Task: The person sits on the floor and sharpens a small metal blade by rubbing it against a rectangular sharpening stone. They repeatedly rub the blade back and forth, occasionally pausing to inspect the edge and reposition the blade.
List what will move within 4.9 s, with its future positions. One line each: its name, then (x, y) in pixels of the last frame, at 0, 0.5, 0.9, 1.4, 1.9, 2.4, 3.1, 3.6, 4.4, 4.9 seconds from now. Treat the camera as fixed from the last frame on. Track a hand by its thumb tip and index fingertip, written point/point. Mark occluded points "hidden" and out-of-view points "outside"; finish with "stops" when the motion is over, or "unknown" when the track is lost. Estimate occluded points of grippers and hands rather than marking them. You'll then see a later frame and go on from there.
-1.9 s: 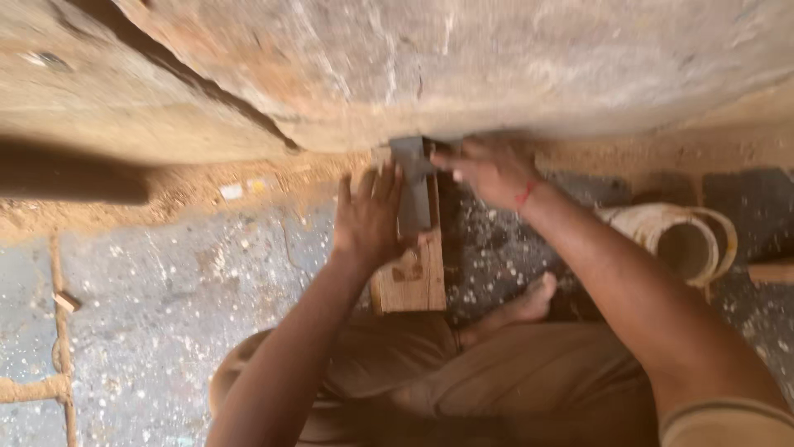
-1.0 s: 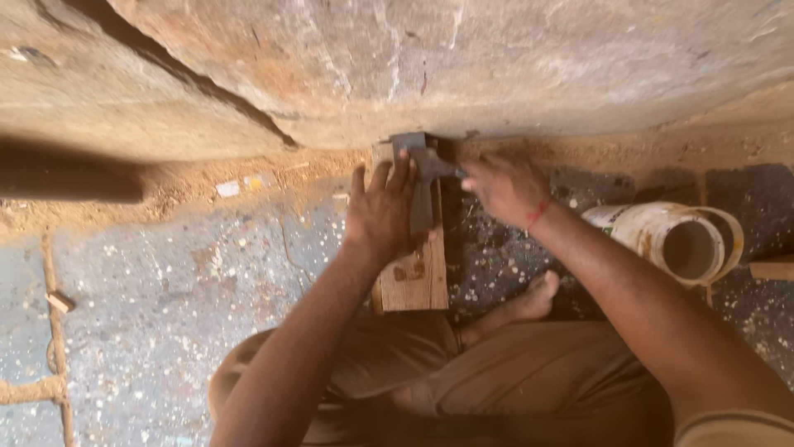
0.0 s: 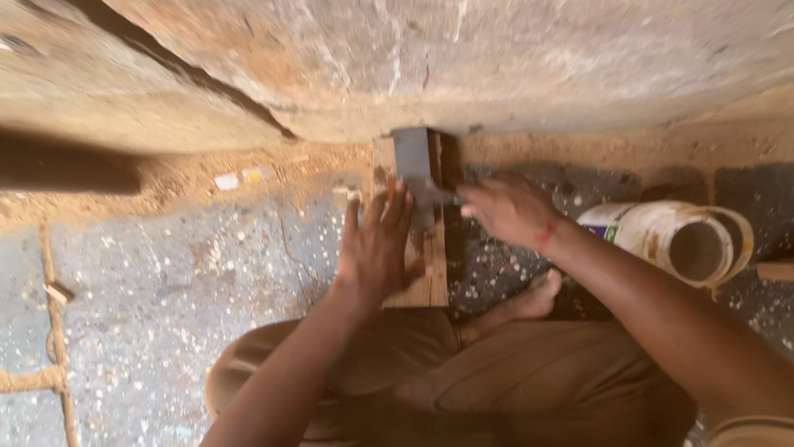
wide chisel with wooden handle: (452, 197) (443, 219) (451, 208) (459, 223) (454, 223) (453, 280) (453, 277) (455, 274) (436, 263) (445, 237)
left hand: (428, 263)/(411, 187) (420, 281)/(405, 203) (426, 273)/(415, 193) (434, 280)/(425, 204) (413, 260)/(367, 189) (406, 290)/(403, 264) (412, 247)/(408, 266) (406, 265)/(413, 258) (372, 235)/(378, 235) (393, 228)/(403, 226)
right hand: (473, 206)/(463, 189) (461, 226)/(455, 211) (462, 220)/(464, 206) (474, 231)/(472, 216) (472, 257)/(469, 225) (465, 296)/(454, 268) (464, 296)/(455, 269) (468, 290)/(458, 266) (703, 267)/(693, 265) (681, 235)/(683, 240)

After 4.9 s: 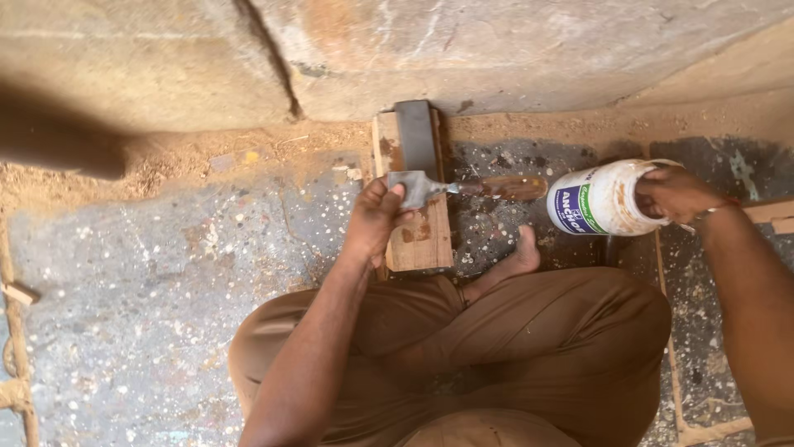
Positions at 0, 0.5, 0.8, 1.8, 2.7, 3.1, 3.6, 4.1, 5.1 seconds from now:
wide chisel with wooden handle: (464, 189) (476, 149) (448, 146) (452, 157) (449, 152) (446, 149) (449, 153) (459, 164) (438, 144)
left hand: (415, 183)/(423, 182) (429, 158)/(437, 154) (434, 148)/(446, 146) (418, 159)/(405, 137) (429, 164)/(416, 162) (429, 155)/(424, 151) (417, 141)/(425, 139) (410, 145)/(415, 155) (442, 221)/(424, 162)
right hand: (640, 190)/(640, 196) (514, 118)/(509, 139) (444, 145)/(438, 132) (451, 175)/(432, 135) (446, 181)/(436, 132) (441, 177)/(437, 125) (430, 180)/(423, 129) (458, 144)/(451, 173) (445, 171)/(425, 146)

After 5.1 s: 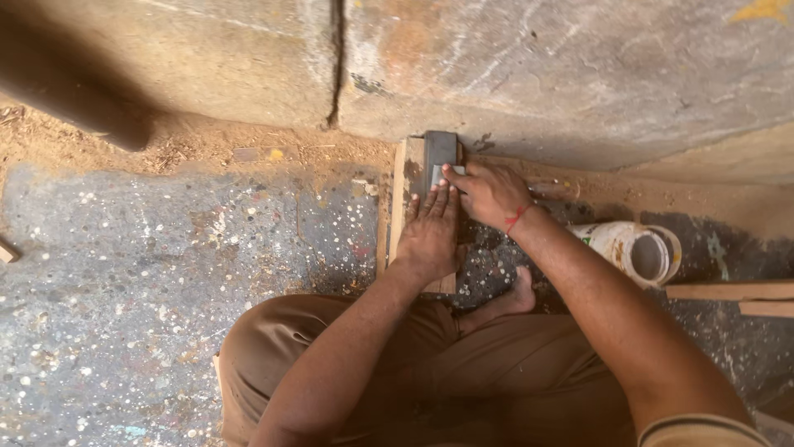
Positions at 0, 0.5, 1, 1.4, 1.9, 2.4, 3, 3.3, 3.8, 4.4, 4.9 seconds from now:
wide chisel with wooden handle: (462, 175) (493, 163) (521, 186) (522, 200) (528, 216) (525, 197) (522, 175) (524, 192) (529, 156) (518, 190) (520, 223)
left hand: (459, 247)/(448, 189) (487, 245)/(456, 170) (480, 247)/(452, 171) (484, 261)/(458, 186) (493, 269)/(462, 193) (499, 254)/(467, 187) (490, 224)/(469, 162) (479, 249)/(460, 182) (488, 224)/(466, 161) (495, 255)/(456, 186) (480, 266)/(455, 194)
right hand: (462, 201)/(446, 174) (464, 181)/(447, 160) (463, 182)/(446, 161) (469, 194)/(448, 167) (455, 190)/(451, 184) (456, 185)/(457, 177) (465, 174)/(460, 157) (469, 184)/(459, 161) (477, 177)/(465, 164) (458, 197)/(452, 175) (466, 208)/(457, 184)

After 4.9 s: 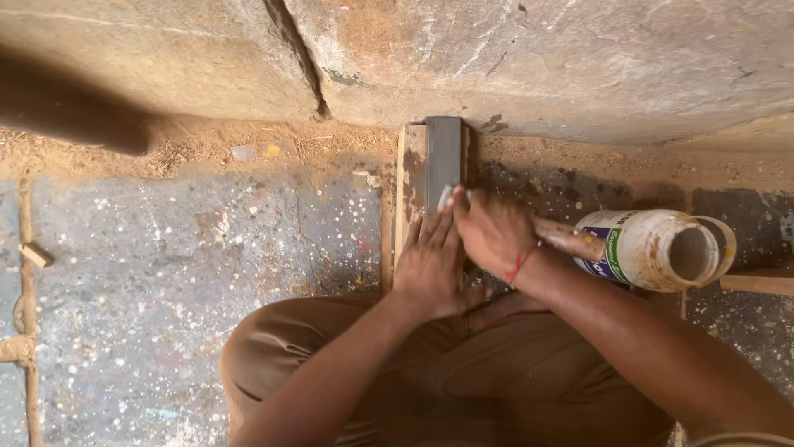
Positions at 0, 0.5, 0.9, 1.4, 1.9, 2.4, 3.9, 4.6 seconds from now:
wide chisel with wooden handle: (538, 228) (548, 196) (540, 195) (538, 126) (538, 171) (535, 194) (549, 169) (544, 182)
left hand: (485, 279)/(460, 196) (477, 267)/(457, 179) (483, 255)/(463, 187) (496, 222)/(453, 155) (486, 242)/(460, 162) (485, 252)/(460, 176) (495, 233)/(459, 155) (474, 253)/(442, 163)
right hand: (477, 208)/(470, 178) (475, 187)/(469, 169) (469, 191)/(465, 156) (467, 161)/(461, 134) (470, 174)/(467, 158) (465, 174)/(461, 143) (474, 170)/(478, 142) (474, 173)/(465, 151)

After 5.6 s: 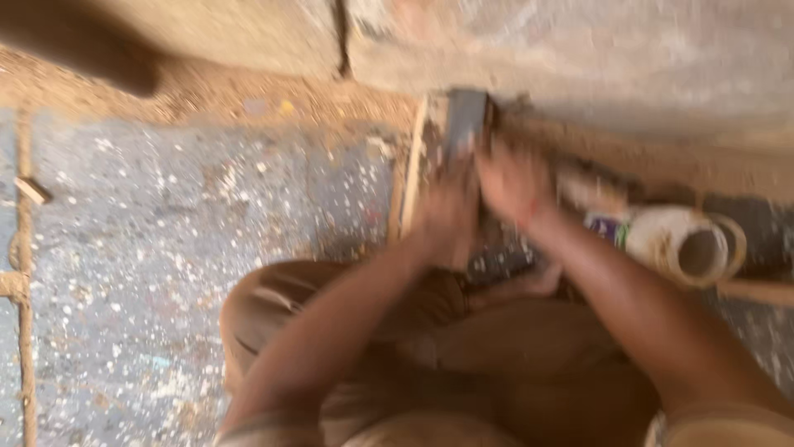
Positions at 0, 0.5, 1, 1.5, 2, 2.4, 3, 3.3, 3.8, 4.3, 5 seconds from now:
wide chisel with wooden handle: (558, 181) (564, 152) (557, 149) (564, 181) (552, 188) (572, 179) (574, 238) (577, 230) (569, 230) stops
left hand: (501, 234)/(479, 155) (504, 220)/(479, 143) (490, 216)/(465, 130) (495, 219)/(473, 135) (492, 261)/(475, 167) (488, 222)/(478, 148) (489, 249)/(480, 230) (484, 238)/(471, 230) (484, 219)/(471, 229) (478, 202)/(467, 233) (477, 246)/(474, 225)
right hand: (482, 167)/(484, 140) (485, 144)/(490, 126) (485, 119)/(485, 112) (476, 146)/(480, 128) (489, 172)/(488, 152) (498, 154)/(496, 119) (494, 252)/(504, 202) stops

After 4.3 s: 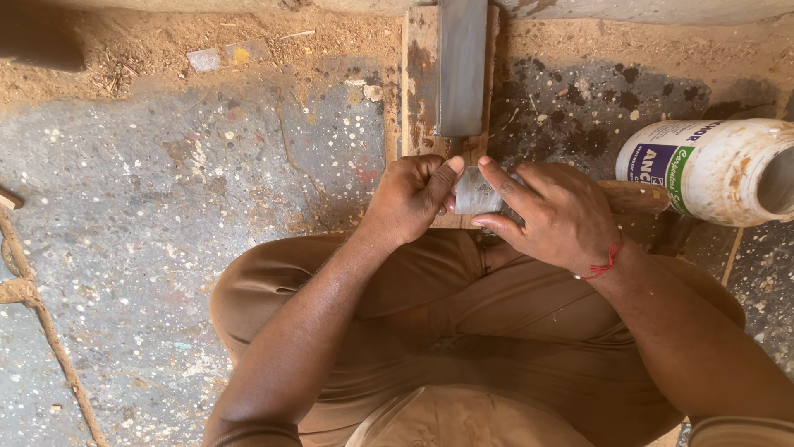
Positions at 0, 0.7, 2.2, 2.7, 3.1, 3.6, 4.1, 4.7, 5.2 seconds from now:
wide chisel with wooden handle: (571, 195) (569, 195) (487, 152) (511, 123) (527, 97) (498, 108) (475, 130) (509, 198) (560, 140)
gray rectangular sharpening stone: (462, 65) (462, 65) (462, 65) (462, 65) (462, 65) (462, 65) (480, 74) (484, 119) (506, 127)
short wooden block: hidden hidden hidden hidden hidden outside (106, 137) (495, 5) (525, 16)
left hand: (459, 165)/(449, 202) (463, 216)/(461, 188) (73, 138)/(77, 116) unknown
right hand: (478, 227)/(483, 165) (480, 225)/(488, 160) (462, 179)/(474, 167) (479, 125)/(505, 115) (496, 116)/(529, 99) (470, 127)/(506, 98) (437, 140)/(503, 87) (469, 195)/(497, 135) (511, 179)/(531, 118)

